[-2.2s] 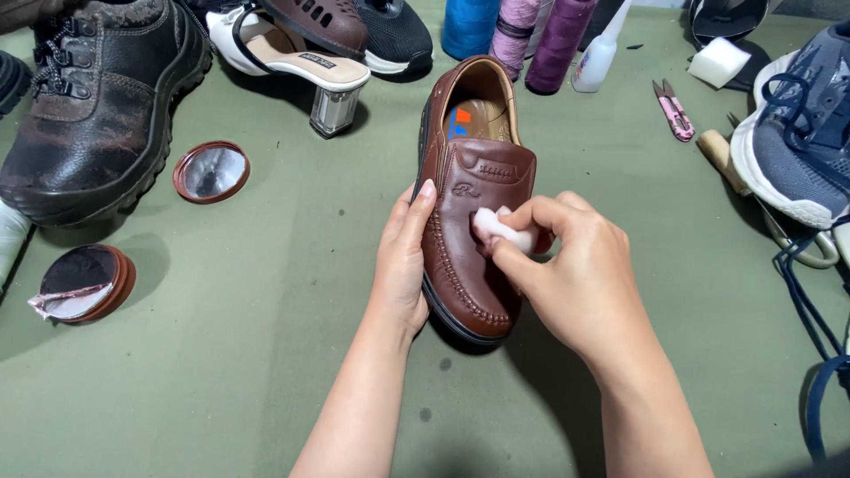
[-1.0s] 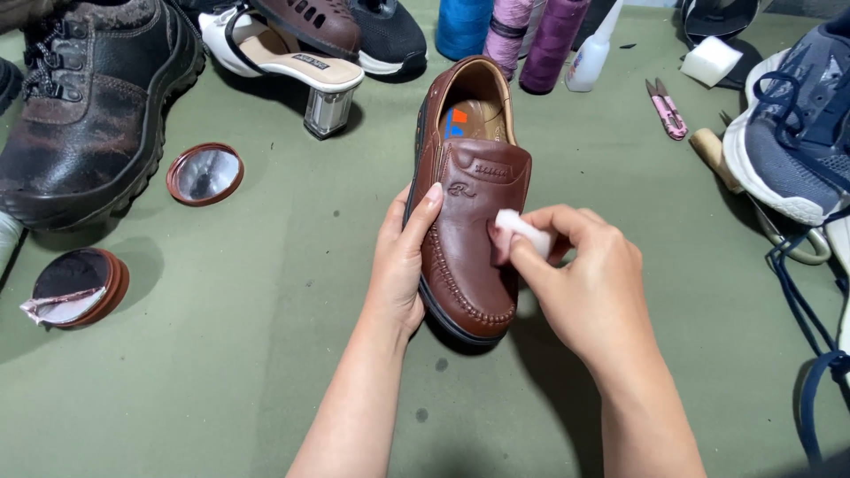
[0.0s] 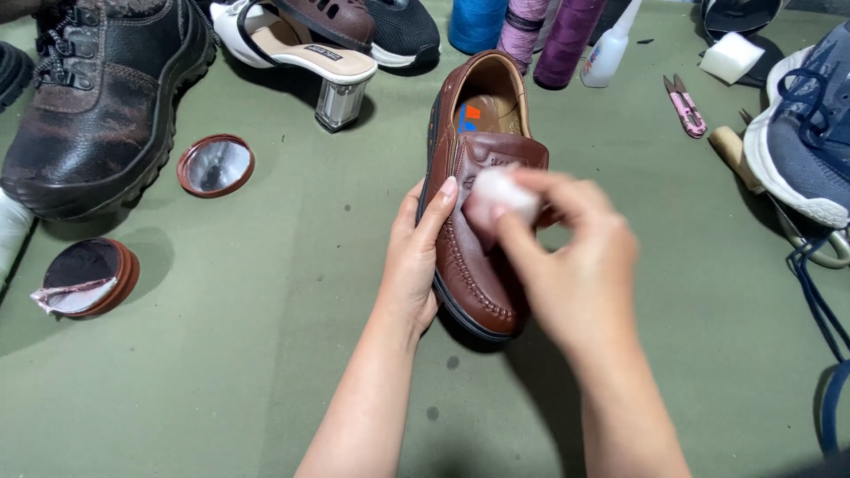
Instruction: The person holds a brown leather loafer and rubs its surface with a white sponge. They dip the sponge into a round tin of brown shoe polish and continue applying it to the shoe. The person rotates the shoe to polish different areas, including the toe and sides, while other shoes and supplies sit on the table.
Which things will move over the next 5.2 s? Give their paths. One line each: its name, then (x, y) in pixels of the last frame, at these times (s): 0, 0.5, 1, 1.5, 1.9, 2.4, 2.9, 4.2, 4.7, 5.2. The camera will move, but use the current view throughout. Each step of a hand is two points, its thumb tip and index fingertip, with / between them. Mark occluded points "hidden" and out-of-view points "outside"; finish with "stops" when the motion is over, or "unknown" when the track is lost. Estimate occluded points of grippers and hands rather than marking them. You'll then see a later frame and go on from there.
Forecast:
white sponge stained with brown polish: (501, 200) (496, 278) (524, 321) (555, 253) (516, 291) (514, 296) (547, 281) (533, 277) (526, 292) (562, 274)
left hand: (449, 186)/(447, 175) (454, 187)/(446, 171) (456, 188)/(448, 171) (451, 184)/(443, 172) (453, 183)/(452, 170) (466, 198)/(447, 176) stops
right hand: (512, 212)/(511, 183) (492, 287)/(487, 281) (517, 331)/(507, 329) (566, 264)/(559, 234) (502, 306)/(523, 299) (491, 311)/(520, 291) (545, 296)/(557, 269) (528, 298)/(536, 258) (529, 316)/(523, 258) (557, 289)/(569, 236)

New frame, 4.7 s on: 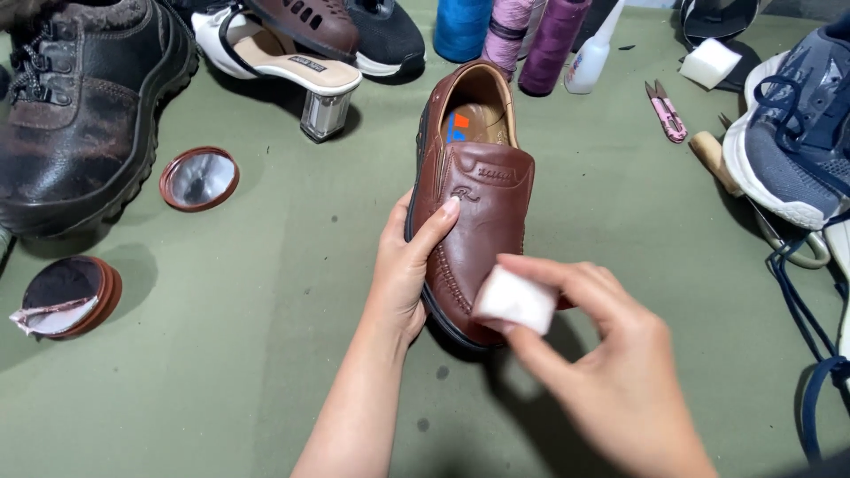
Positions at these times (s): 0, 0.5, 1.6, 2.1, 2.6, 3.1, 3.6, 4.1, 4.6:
white sponge stained with brown polish: (513, 300) (548, 282) (499, 308) (517, 329) (524, 327) (599, 307) (560, 282) (581, 285) (539, 314)
right hand: (516, 324)/(509, 266) (543, 297)/(554, 244) (489, 332)/(496, 280) (520, 356)/(499, 305) (521, 350)/(506, 298) (595, 332)/(588, 287) (561, 287)/(569, 255) (563, 300)/(582, 264) (513, 330)/(530, 297)

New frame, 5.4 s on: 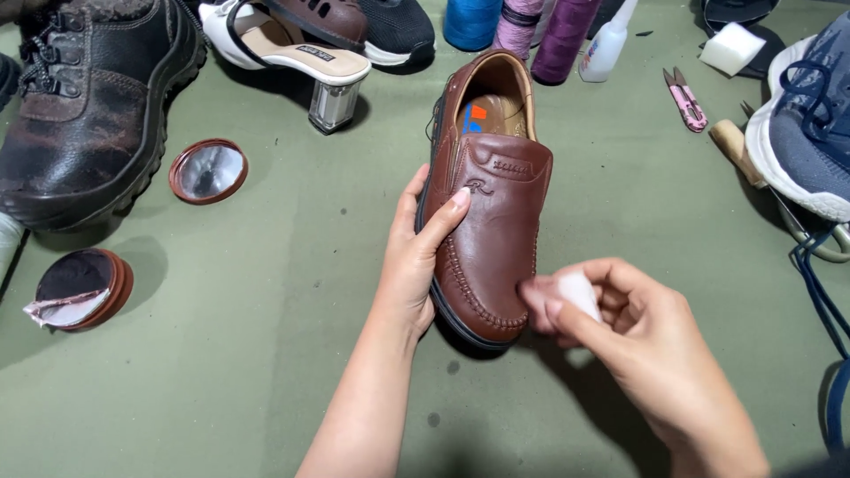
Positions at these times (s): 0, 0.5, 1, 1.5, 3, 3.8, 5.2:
white sponge stained with brown polish: (560, 301) (562, 222) (559, 217) (550, 270) (501, 234) (499, 253) (497, 246)
left hand: (462, 196)/(432, 165) (461, 195)/(432, 166) (460, 195)/(432, 166) (463, 196)/(431, 165) (441, 185)/(432, 167) (416, 173)/(448, 171) (449, 185)/(432, 168)
right hand: (548, 303)/(545, 289) (567, 224)/(575, 210) (543, 214)/(563, 204) (523, 273)/(544, 260) (488, 251)/(514, 237) (475, 262)/(496, 249) (471, 250)/(497, 249)

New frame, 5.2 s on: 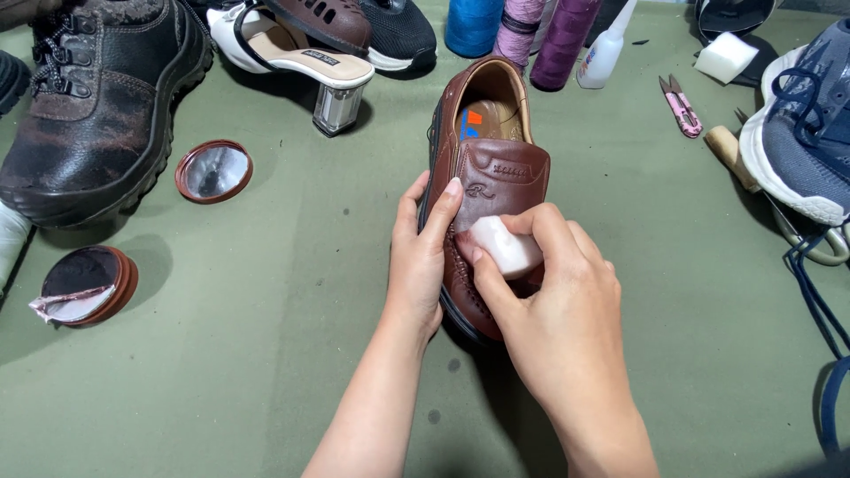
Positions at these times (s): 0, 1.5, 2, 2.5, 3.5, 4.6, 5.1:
white sponge stained with brown polish: (499, 246) (513, 262) (520, 282) (511, 258) (524, 268) (517, 247) (509, 246)
left hand: (452, 186)/(435, 171) (458, 188)/(435, 158) (462, 187)/(438, 145) (456, 186)/(437, 141) (453, 190)/(434, 145) stops
right hand: (474, 250)/(499, 249) (495, 278)/(506, 265) (510, 299)/(515, 284) (492, 275)/(504, 255) (508, 278)/(516, 253) (506, 259)/(517, 215) (503, 257)/(506, 216)

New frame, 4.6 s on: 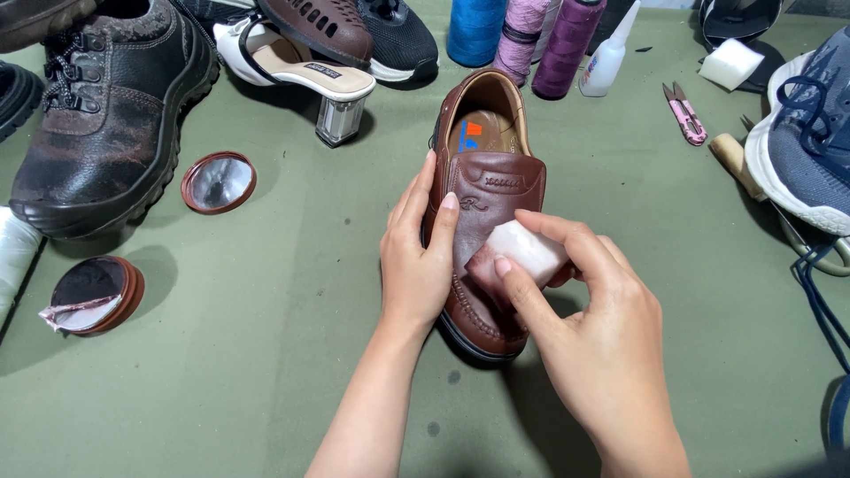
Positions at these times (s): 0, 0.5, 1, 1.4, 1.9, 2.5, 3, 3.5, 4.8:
white sponge stained with brown polish: (517, 258) (509, 257) (522, 242) (509, 293) (497, 254) (504, 273) (496, 273) (507, 277) (496, 260)
left hand: (449, 200)/(433, 155) (446, 200)/(431, 157) (445, 199)/(430, 157) (444, 201)/(430, 159) (440, 202)/(425, 159) (440, 203)/(428, 162) (439, 202)/(429, 163) (439, 204)/(427, 163) (424, 202)/(428, 166)
right hand: (505, 270)/(517, 226) (503, 268)/(506, 226) (508, 255)/(537, 210) (498, 311)/(510, 285) (481, 276)/(499, 233) (485, 299)/(502, 259) (478, 295)/(492, 263) (490, 301)/(506, 265) (475, 277)/(499, 237)

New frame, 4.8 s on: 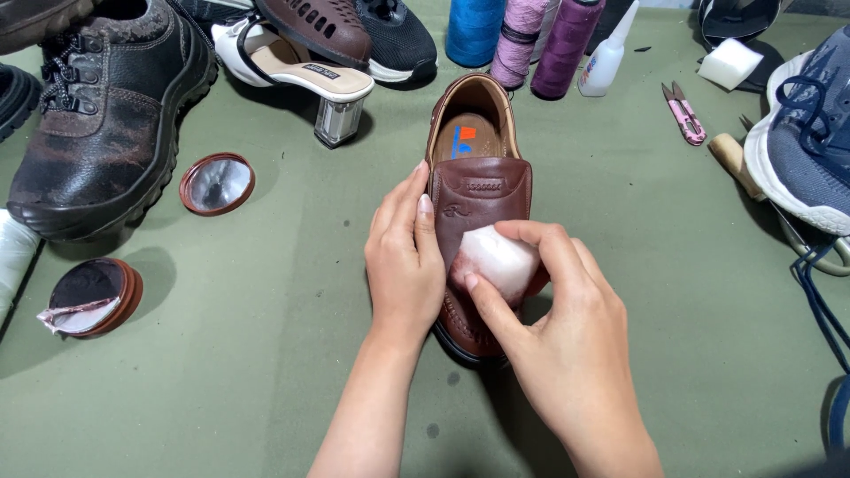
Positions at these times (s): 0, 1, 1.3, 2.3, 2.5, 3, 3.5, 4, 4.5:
brown leather loafer: (481, 219) (479, 219) (479, 219) (479, 218) (479, 219) (480, 220) (480, 217) (478, 222) (501, 210)
white sponge stained with brown polish: (494, 263) (501, 261) (491, 276) (488, 254) (483, 261) (512, 316) (545, 262) (530, 256) (555, 249)
left hand: (422, 204)/(426, 168) (421, 205)/(424, 167) (421, 206)/(425, 167) (423, 209)/(426, 166) (422, 207)/(426, 166) (419, 202)/(425, 170) (413, 204)/(406, 177) (427, 204)/(425, 195) (437, 196)/(433, 170)
right hand: (474, 280)/(498, 239) (484, 284)/(507, 237) (469, 294)/(492, 260) (473, 280)/(496, 234) (468, 287)/(486, 243) (505, 345)/(510, 310) (537, 285)/(557, 244) (517, 268)/(538, 239) (543, 252)/(563, 235)

